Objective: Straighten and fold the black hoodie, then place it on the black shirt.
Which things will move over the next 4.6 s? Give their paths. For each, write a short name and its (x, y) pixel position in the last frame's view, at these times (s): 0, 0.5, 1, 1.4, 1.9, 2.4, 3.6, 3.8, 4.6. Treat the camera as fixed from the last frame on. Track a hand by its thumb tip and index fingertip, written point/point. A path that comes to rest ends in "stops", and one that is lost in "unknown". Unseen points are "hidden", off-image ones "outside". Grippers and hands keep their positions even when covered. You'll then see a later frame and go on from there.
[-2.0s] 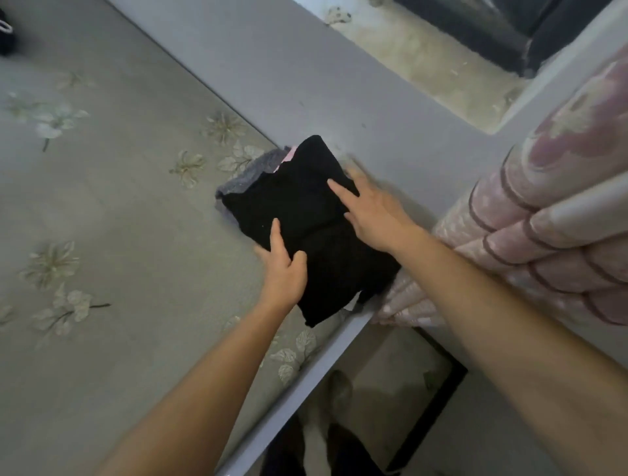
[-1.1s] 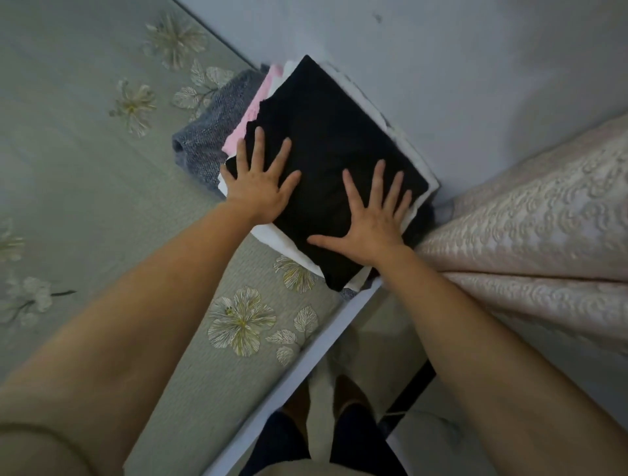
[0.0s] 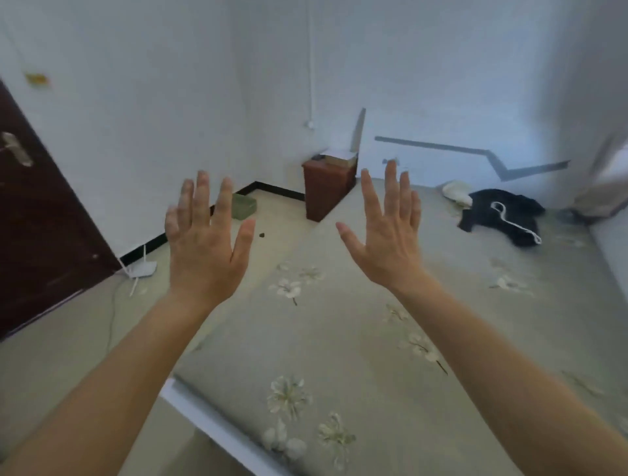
black hoodie with cream hood: (498, 213) (498, 213) (498, 213) (498, 213) (498, 213) (498, 213) (498, 213) (498, 213) (469, 229)
left hand: (248, 220)/(224, 180) outside outside (48, 119)/(40, 104) (195, 114)/(198, 102) (280, 112)/(286, 101) (391, 142)/(400, 137) (402, 156)/(411, 153) (414, 201)/(422, 199)
right hand: (340, 223)/(368, 172) (46, 185)/(48, 140) (33, 151)/(39, 123) (94, 130)/(96, 105) (221, 129)/(228, 111) (300, 130)/(311, 116) (394, 156)/(408, 150) (403, 169)/(416, 166) (446, 200)/(457, 203)

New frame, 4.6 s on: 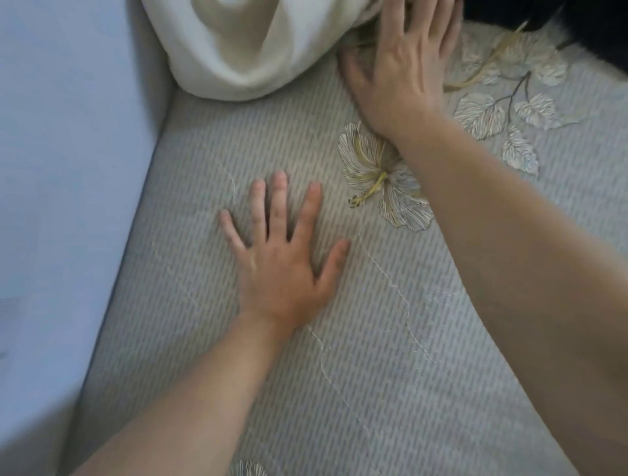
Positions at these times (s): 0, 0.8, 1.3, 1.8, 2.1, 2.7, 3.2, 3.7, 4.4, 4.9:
black hoodie with cream hood: (334, 25) (422, 165) (446, 362) (464, 455) outside hidden hidden hidden hidden hidden
left hand: (338, 241)/(310, 188) (343, 252)/(291, 193) outside outside outside unknown
right hand: (352, 47)/outside (398, 276)/(418, 271) outside outside outside unknown

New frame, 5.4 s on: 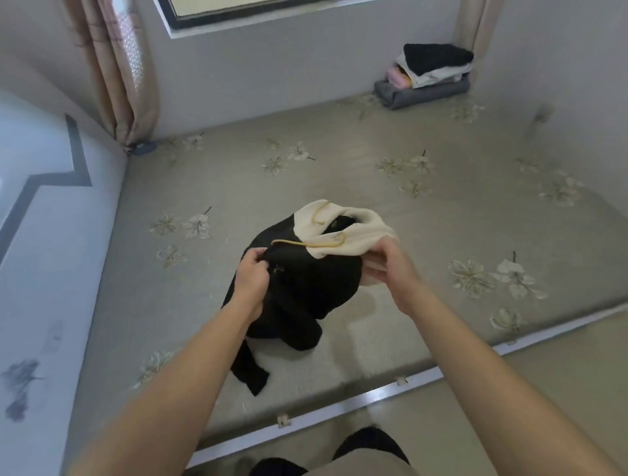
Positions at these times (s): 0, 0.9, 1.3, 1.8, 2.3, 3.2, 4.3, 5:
black hoodie with cream hood: (306, 275) (301, 293) (273, 289) (206, 235) (264, 243) (312, 223) (315, 216) (312, 271)
left hand: (266, 264)/(277, 255) (297, 303)/(290, 285) (251, 235)/(263, 235) (137, 92)/(161, 83) (162, 199)/(170, 180) (220, 196)/(220, 187) (259, 264)/(264, 259) (310, 306)/(294, 298)
right hand: (369, 245)/(357, 238) (313, 229)/(309, 223) (304, 269)/(318, 224) (264, 243)/(265, 219) (337, 190)/(340, 168) (382, 162)/(378, 142) (365, 275)/(365, 261) (342, 308)/(354, 297)

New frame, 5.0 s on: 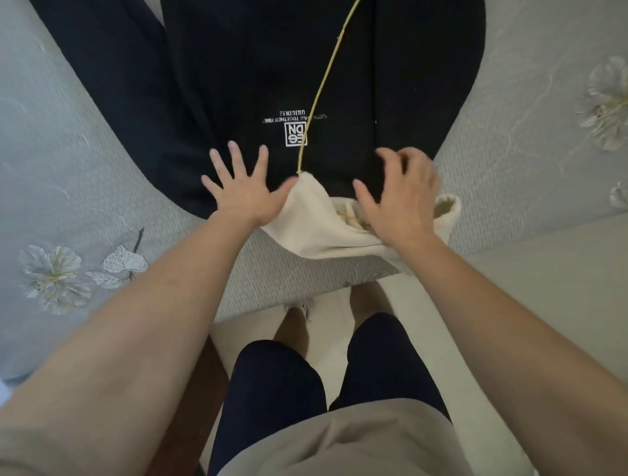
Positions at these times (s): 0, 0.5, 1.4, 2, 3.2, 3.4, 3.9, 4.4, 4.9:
black hoodie with cream hood: (294, 88) (296, 121) (304, 104) (313, 107) (349, 133) (332, 135) (313, 141) (317, 118) (316, 114)
left hand: (293, 173)/(260, 146) (294, 248)/(269, 186) (322, 168)/(320, 133) (397, 163)/(371, 129) (354, 184)/(347, 163) (258, 187)/(266, 188) (256, 165)/(248, 171) (261, 174)/(255, 178) (131, 180)/(116, 174)
right hand: (358, 183)/(383, 154) (380, 257)/(395, 240) (368, 89)/(413, 50) (530, 223)/(529, 215) outside (327, 153)/(331, 103) (358, 206)/(380, 145) (358, 209)/(379, 142) (253, 216)/(241, 165)

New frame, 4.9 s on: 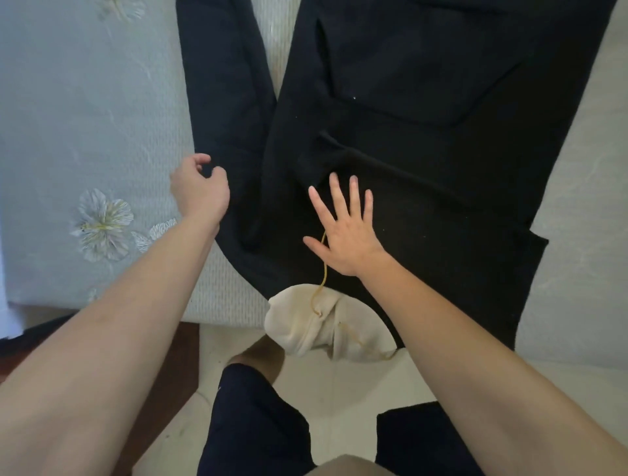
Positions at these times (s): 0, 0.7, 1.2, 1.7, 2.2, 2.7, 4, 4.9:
black hoodie with cream hood: (402, 167) (384, 164) (385, 165) (405, 166) (402, 176) (397, 182) (378, 248) (396, 210)
left hand: (215, 165)/(205, 156) (177, 144)/(165, 139) (308, 158)/(316, 130) (319, 231)/(320, 198) (327, 220)/(315, 198) (354, 206)/(336, 156) (274, 311)/(248, 291) (279, 262)/(296, 257)
right hand: (307, 236)/(315, 186) (303, 241)/(315, 191) (397, 159)/(387, 160) (342, 196)/(359, 154) (473, 210)/(529, 214) (396, 236)/(465, 179) (403, 358)/(436, 353) (463, 315)/(441, 295)

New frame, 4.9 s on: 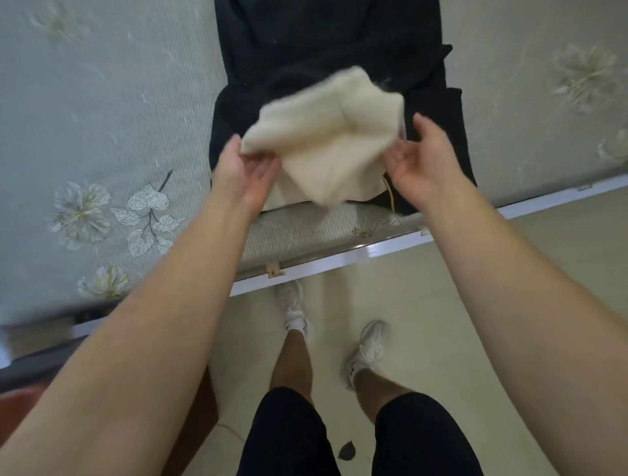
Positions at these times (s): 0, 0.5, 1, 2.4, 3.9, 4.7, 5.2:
black hoodie with cream hood: (334, 93) (334, 108) (336, 102) (334, 108) (324, 123) (320, 132) (322, 116)
left hand: (246, 142)/(262, 144) (290, 225)/(278, 167) (289, 193)/(282, 149) (284, 195)/(296, 175) (271, 39)/(261, 22) (293, 93)/(274, 63) (359, 156)/(345, 109)
right hand: (406, 121)/(390, 133) (331, 215)/(347, 156) (337, 185)/(384, 143) (364, 180)/(353, 161) (357, 9)/outside (335, 95)/(357, 60) (414, 102)/(457, 113)

